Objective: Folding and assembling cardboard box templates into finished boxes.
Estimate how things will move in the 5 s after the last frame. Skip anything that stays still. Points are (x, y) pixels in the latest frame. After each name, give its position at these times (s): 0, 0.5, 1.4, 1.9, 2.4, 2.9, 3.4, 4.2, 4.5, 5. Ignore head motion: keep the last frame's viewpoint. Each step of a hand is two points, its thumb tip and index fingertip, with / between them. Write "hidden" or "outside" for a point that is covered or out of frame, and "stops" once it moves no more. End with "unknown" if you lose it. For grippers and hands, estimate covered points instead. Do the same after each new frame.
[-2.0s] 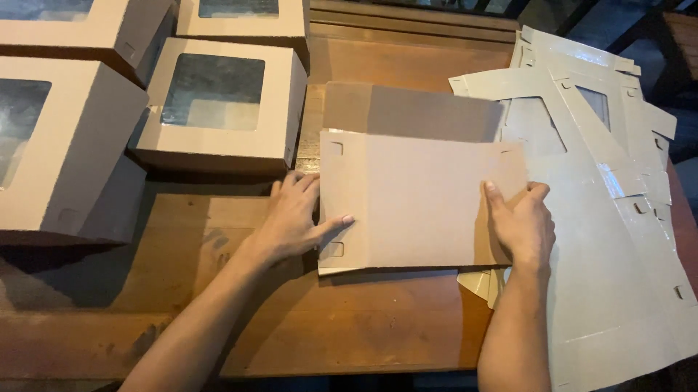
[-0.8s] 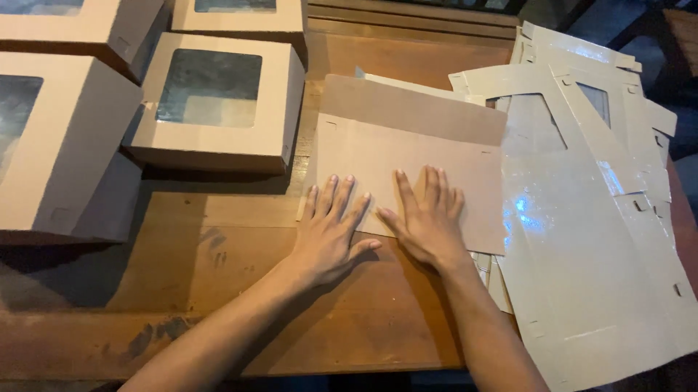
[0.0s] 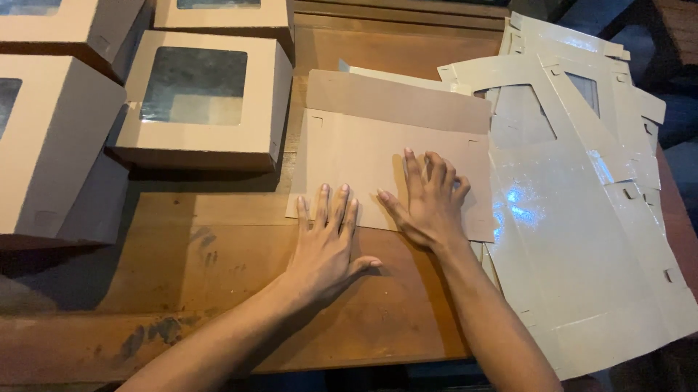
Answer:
cardboard box template with window: (397, 156) (396, 156) (393, 154) (394, 150) (395, 154) (434, 125) (354, 213) (359, 240) (347, 233) (357, 237)
left hand: (385, 265)/(354, 204) (393, 283)/(355, 213) (385, 276)/(365, 212) (385, 265)/(368, 215) (391, 276)/(366, 218) (369, 233)/(362, 222) (322, 203)/(357, 200) (267, 186)/(336, 175) (270, 196)/(319, 190) (253, 201)/(337, 192)
right hand: (381, 193)/(408, 152) (386, 190)/(419, 158) (447, 159)/(498, 147) (451, 161)/(495, 147) (475, 148)/(508, 142) (549, 176)/(562, 152) (546, 306)/(470, 252) (375, 286)/(380, 166) (386, 261)/(383, 194) (389, 285)/(379, 189)

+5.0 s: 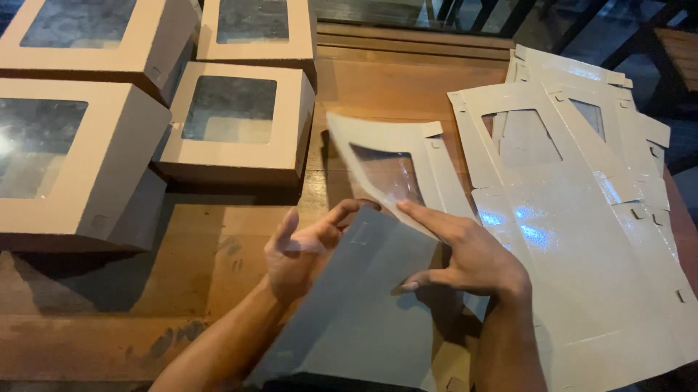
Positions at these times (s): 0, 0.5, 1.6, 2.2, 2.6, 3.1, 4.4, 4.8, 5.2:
cardboard box template with window: (376, 245) (494, 143) (419, 139) (423, 151) (413, 173) (412, 173) (420, 172) stops
left hand: (284, 209)/(358, 203) (334, 202)/(329, 213) (346, 187)/(309, 176) (368, 200)/(311, 193) (378, 212)/(381, 227) (382, 215)/(385, 232) (368, 214)/(364, 244) (357, 207)/(364, 242) (363, 204)/(371, 242)
right hand: (406, 292)/(397, 202) (604, 185)/(640, 183) (462, 166)/(467, 185) (461, 187)/(482, 181) (450, 208)/(472, 202) (410, 223)/(414, 226) (406, 227)/(412, 242) (405, 222)/(408, 240) (416, 218)/(410, 242)

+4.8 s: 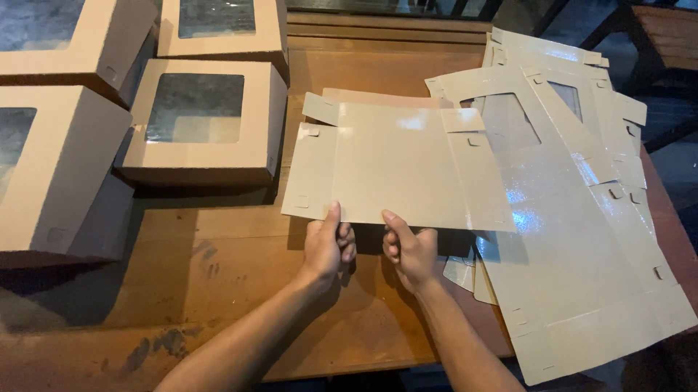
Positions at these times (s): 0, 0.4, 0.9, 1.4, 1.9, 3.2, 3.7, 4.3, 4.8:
cardboard box template with window: (396, 163) (394, 162) (385, 162) (380, 160) (378, 157) (398, 161) (406, 166) (397, 165) (394, 163)
left hand: (334, 202)/(343, 237) (339, 198)/(349, 237) (363, 215)/(361, 235) (358, 213)/(356, 232) (355, 212)/(353, 231) (350, 208)/(346, 237) (355, 213)/(352, 243) (362, 219)/(362, 244) (359, 214)/(359, 237)
right hand: (384, 214)/(389, 232) (395, 209)/(391, 234) (404, 210)/(397, 238) (416, 203)/(415, 231) (434, 202)/(430, 227) (455, 202)/(450, 229) (389, 215)/(395, 230) (385, 214)/(388, 240) (403, 207)/(404, 234)

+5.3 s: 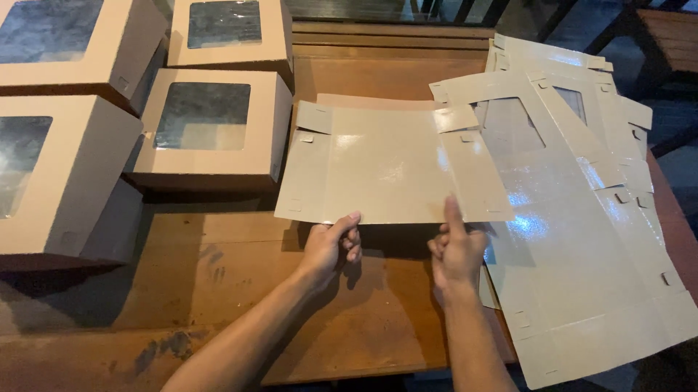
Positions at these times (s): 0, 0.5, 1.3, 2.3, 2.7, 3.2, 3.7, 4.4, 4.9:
cardboard box template with window: (390, 163) (392, 163) (426, 158) (426, 177) (432, 162) (487, 103) (426, 140) (412, 213) (383, 164)
left hand: (353, 216)/(352, 238) (355, 213)/(356, 238) (355, 221)/(336, 209) (347, 206)/(339, 187) (377, 207)/(373, 165) (326, 139)/(316, 97) (276, 74)/(285, 38) (340, 176)/(320, 135) (333, 238)/(320, 204)
right hand: (449, 204)/(439, 231) (462, 203)/(445, 232) (501, 199)/(490, 192) (499, 194)/(531, 187) (524, 205)/(543, 184) (531, 232)/(556, 179) (527, 227)/(525, 217) (480, 285)/(494, 249) (431, 235)/(459, 192)

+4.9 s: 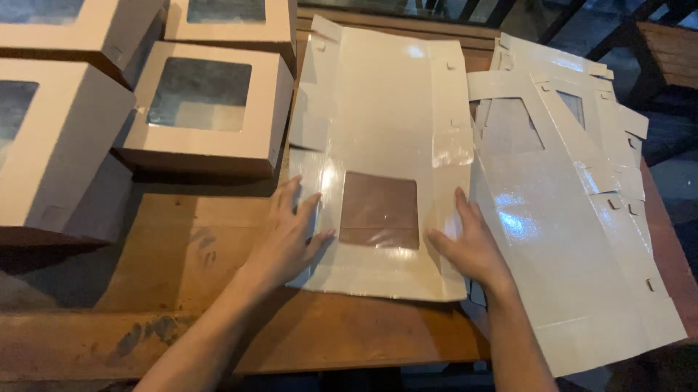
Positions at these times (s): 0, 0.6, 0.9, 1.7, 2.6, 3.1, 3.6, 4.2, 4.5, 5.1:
cardboard box template with window: (384, 158) (383, 141) (380, 132) (382, 121) (380, 114) (379, 117) (375, 120) (375, 122) (377, 119) (383, 128)
left hand: (329, 231)/(317, 195) (322, 220)/(309, 184) (307, 205)/(287, 172) (310, 221)/(314, 184) (326, 216)/(311, 187) (326, 214)/(320, 183) (320, 203)/(300, 168) (321, 199)/(302, 180) (318, 198)/(298, 173) (324, 205)/(313, 181)
right hand: (428, 233)/(458, 192) (432, 209)/(432, 179) (442, 191)/(455, 169) (457, 213)/(449, 169) (454, 200)/(446, 184) (450, 209)/(444, 192) (453, 210)/(446, 194) (448, 222)/(446, 195) (445, 204)/(455, 196) (439, 235)/(442, 225)

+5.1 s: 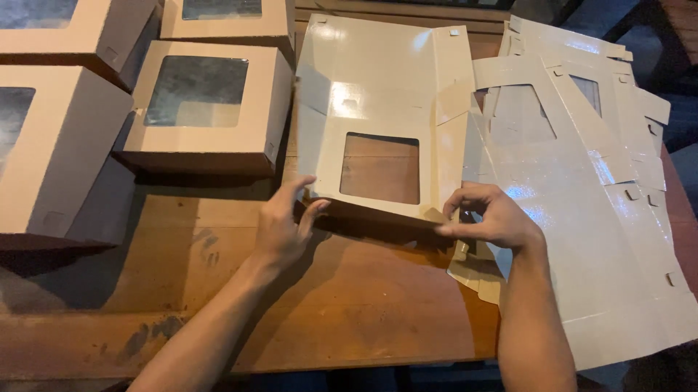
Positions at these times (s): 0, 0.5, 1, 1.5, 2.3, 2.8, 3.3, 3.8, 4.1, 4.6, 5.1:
cardboard box template with window: (384, 122) (386, 116) (388, 114) (385, 111) (390, 109) (388, 109) (394, 111) stops
left hand: (325, 203)/(313, 178) (315, 200)/(305, 176) (428, 228)/(424, 208) (422, 206)/(417, 205) (427, 207)/(421, 203) (428, 208)/(424, 199) (428, 215)/(427, 205) (419, 219)/(416, 215) (410, 228)/(409, 225) (408, 216)/(409, 214) (417, 217)/(417, 211)
right hand: (444, 231)/(447, 220) (422, 225)/(426, 216) (421, 221)/(424, 214) (432, 205)/(427, 191) (434, 206)/(434, 182) (437, 203)/(437, 181) (435, 210)/(431, 187) (428, 217)/(427, 193) (423, 221)/(419, 194) stops

